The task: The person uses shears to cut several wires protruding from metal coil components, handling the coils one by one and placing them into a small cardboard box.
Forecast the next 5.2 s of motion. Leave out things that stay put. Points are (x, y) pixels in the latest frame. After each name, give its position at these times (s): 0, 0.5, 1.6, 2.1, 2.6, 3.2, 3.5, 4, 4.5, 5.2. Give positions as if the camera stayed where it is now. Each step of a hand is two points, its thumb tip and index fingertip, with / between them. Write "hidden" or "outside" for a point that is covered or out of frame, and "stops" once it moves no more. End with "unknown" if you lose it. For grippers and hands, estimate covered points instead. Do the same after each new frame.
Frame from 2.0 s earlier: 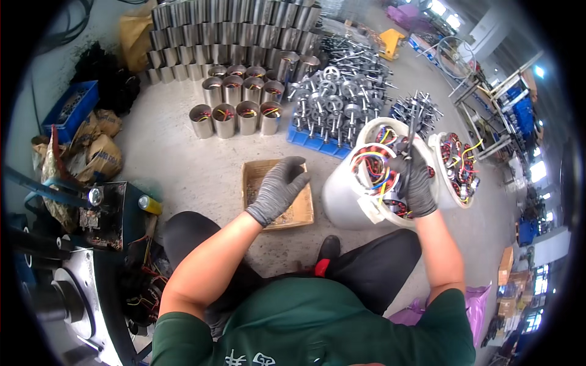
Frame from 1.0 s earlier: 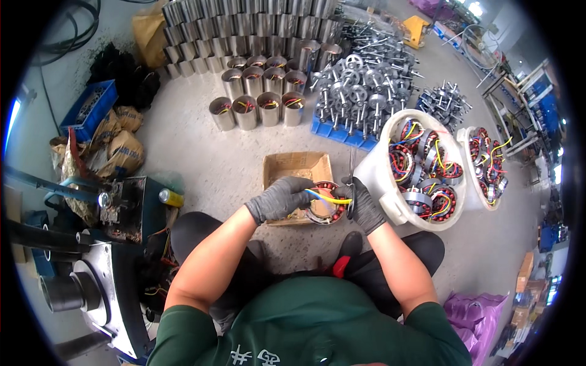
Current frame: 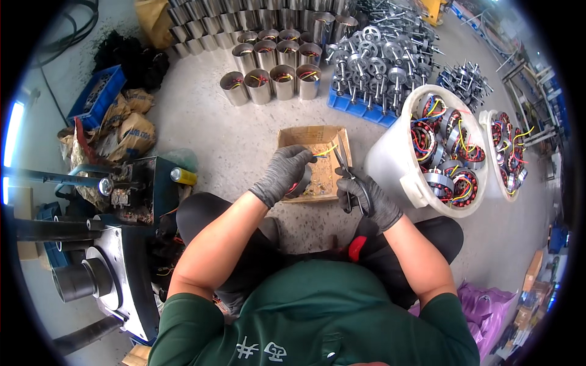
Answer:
black-handled shears: (349, 176) (346, 178) (336, 183) (335, 187) (335, 184) (358, 182) (365, 168) (379, 161) (373, 160) (419, 154)
metal coil with wires: (299, 181) (305, 177) (302, 181) (306, 182) (306, 182) (270, 163) (186, 177) (204, 284) (196, 285) hidden
left hand: (312, 153)/(315, 159) (313, 155)/(315, 161) (312, 165)/(312, 167) (313, 160)/(313, 164) (318, 166)/(318, 169) (257, 117)/(264, 123) (183, 168)/(188, 166) (174, 279)/(177, 281) (218, 283)/(217, 283) (170, 128)/(193, 118)
right hand: (341, 181)/(335, 175) (343, 182)/(336, 186) (331, 184)/(325, 193) (332, 190)/(323, 199) (330, 183)/(323, 192) (352, 175)/(344, 182) (361, 170)/(352, 160) (373, 160)/(364, 157) (367, 159)/(361, 157) (405, 162)/(409, 152)

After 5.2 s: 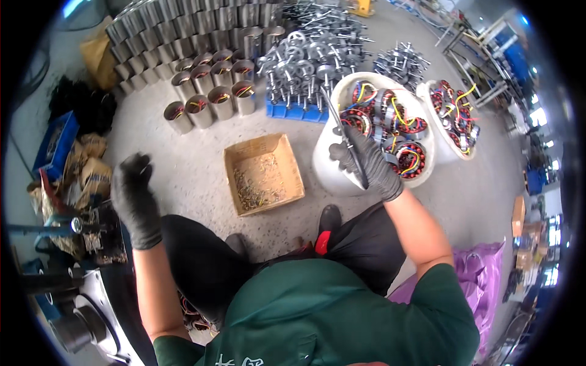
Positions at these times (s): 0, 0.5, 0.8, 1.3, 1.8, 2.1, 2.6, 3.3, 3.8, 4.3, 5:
black-handled shears: (346, 139) (373, 152) (400, 104) (301, 194) (297, 196) (300, 192) (293, 180) (283, 180) (283, 187) stops
metal coil with wires: (386, 160) (379, 159) (369, 122) (288, 170) (290, 169) (280, 167) (240, 198) (246, 197) (252, 191) (244, 193) (252, 197)
left hand: (118, 167)/(136, 154) (240, 148)/(242, 150) (259, 150)/(257, 145) (278, 166)/(265, 138) (265, 160)/(266, 141) (255, 152)/(264, 144) (246, 165)/(254, 166) (247, 169)/(255, 175) (252, 167)/(257, 161) (248, 166)/(254, 169) (259, 178)/(262, 181)
right hand: (332, 149)/(337, 139) (379, 156)/(374, 145) (384, 123)/(377, 111) (310, 170)/(281, 172) (311, 177)/(281, 178) (302, 172)/(280, 180) (285, 191)/(282, 179) (279, 184)/(273, 182) (280, 190)/(272, 196) (277, 194)/(273, 201) (275, 186)/(276, 204)

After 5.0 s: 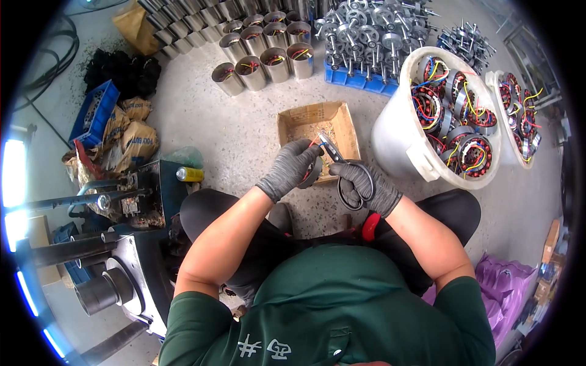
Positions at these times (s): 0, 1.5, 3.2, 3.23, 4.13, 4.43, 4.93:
black-handled shears: (341, 165) (362, 151) (478, 101) (469, 99) (477, 104) (409, 123) (382, 137)
metal coil with wires: (309, 170) (185, 196) hidden hidden hidden hidden hidden
metal coil with wires: hidden hidden (468, 100) (460, 96) (449, 96) (375, 131) (353, 141)
left hand: (319, 150)/(321, 153) (198, 180)/(195, 180) (222, 79)/(241, 82) (237, 80)/(255, 85) (359, 144)/(356, 136) (373, 136)/(375, 134) (335, 148)/(339, 145)
right hand: (336, 162)/(334, 182) (354, 147)/(357, 159) (465, 114)/(474, 101) (459, 111)/(468, 99) (458, 97)/(467, 77) (377, 131)/(401, 104) (355, 144)/(372, 127)

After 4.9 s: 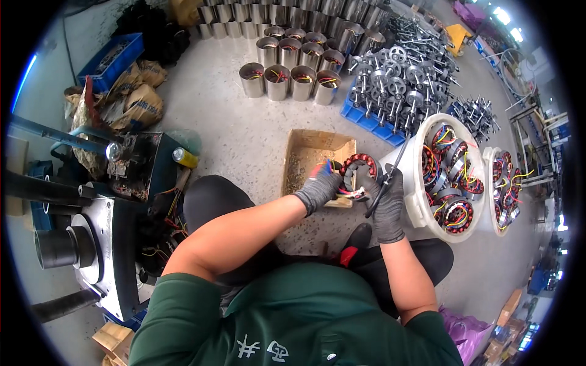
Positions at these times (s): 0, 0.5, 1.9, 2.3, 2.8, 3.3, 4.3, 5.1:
black-handled shears: (387, 179) (348, 202) (369, 176) (369, 177) (364, 187) (347, 192) stops
metal coil with wires: (360, 176) (327, 189) (318, 196) (320, 190) (318, 188) (309, 184) stops
left hand: (341, 178)/(345, 176) (348, 165)/(346, 171) (339, 175)/(334, 180) (337, 173)/(333, 177) (335, 166)/(332, 171) (329, 162)/(328, 165) (330, 174)/(327, 175) (327, 164)/(326, 167)
right hand: (363, 179)/(380, 169) (351, 183)/(348, 181) (353, 178)/(360, 170) (352, 181)/(362, 168) (358, 178)/(349, 180) (344, 192)/(335, 194) (340, 193)/(334, 203) (343, 190)/(336, 194)

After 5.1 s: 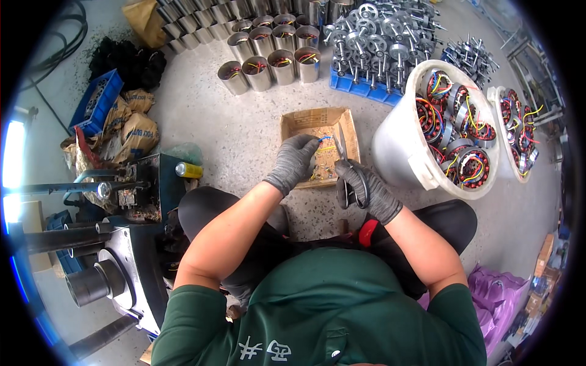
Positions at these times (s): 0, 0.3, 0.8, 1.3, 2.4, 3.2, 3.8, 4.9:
black-handled shears: (346, 167) (343, 168) (346, 167) (357, 157) (401, 124) (477, 147) (390, 130) (363, 151)
metal coil with wires: (304, 168) (305, 172) (290, 166) (178, 180) hidden hidden hidden hidden
metal coil with wires: (472, 167) (472, 167) (472, 167) (472, 167) (472, 167) (469, 168) (370, 150) (343, 173)
left hand: (318, 142)/(320, 145) (325, 150)/(324, 152) (298, 130)/(299, 137) (209, 164)/(207, 164) (191, 197)/(190, 196) (325, 133)/(323, 130) (351, 173)/(366, 152) (288, 117)/(288, 96)
right hand: (338, 166)/(335, 171) (337, 166)/(334, 179) (341, 164)/(342, 178) (351, 157)/(351, 163) (397, 132)/(394, 125) (480, 160)/(482, 141) (376, 143)/(393, 116) (348, 160)/(361, 146)

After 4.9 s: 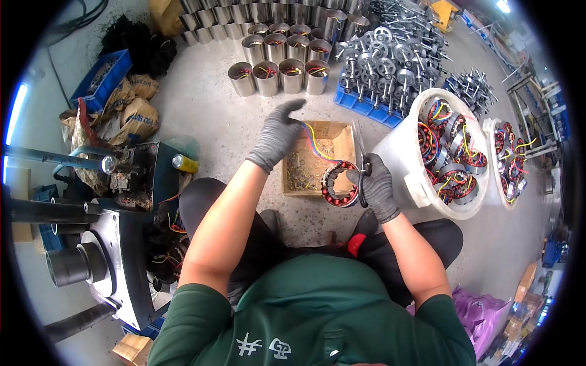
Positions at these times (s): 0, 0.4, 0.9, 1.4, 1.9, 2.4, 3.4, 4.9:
black-handled shears: (363, 165) (370, 159) (364, 162) (347, 180) (346, 174) (351, 170) (337, 175) (335, 179)
metal coil with wires: (342, 184) (348, 169) (341, 171) (317, 179) (307, 172) (314, 175) (304, 173) (307, 179)
left hand: (296, 124)/(299, 104) (291, 120)/(297, 126) (321, 144)/(326, 147) (329, 151)/(331, 154) (319, 150)/(318, 153) (322, 160)/(325, 153) (316, 156)/(313, 160) (322, 169)/(319, 167)
right hand: (348, 172)/(361, 161) (352, 159)/(367, 152) (346, 165)/(361, 156) (334, 179)/(340, 175) (338, 174)/(337, 168) (348, 166)/(344, 177) (332, 180)/(331, 185) (325, 180)/(325, 190)

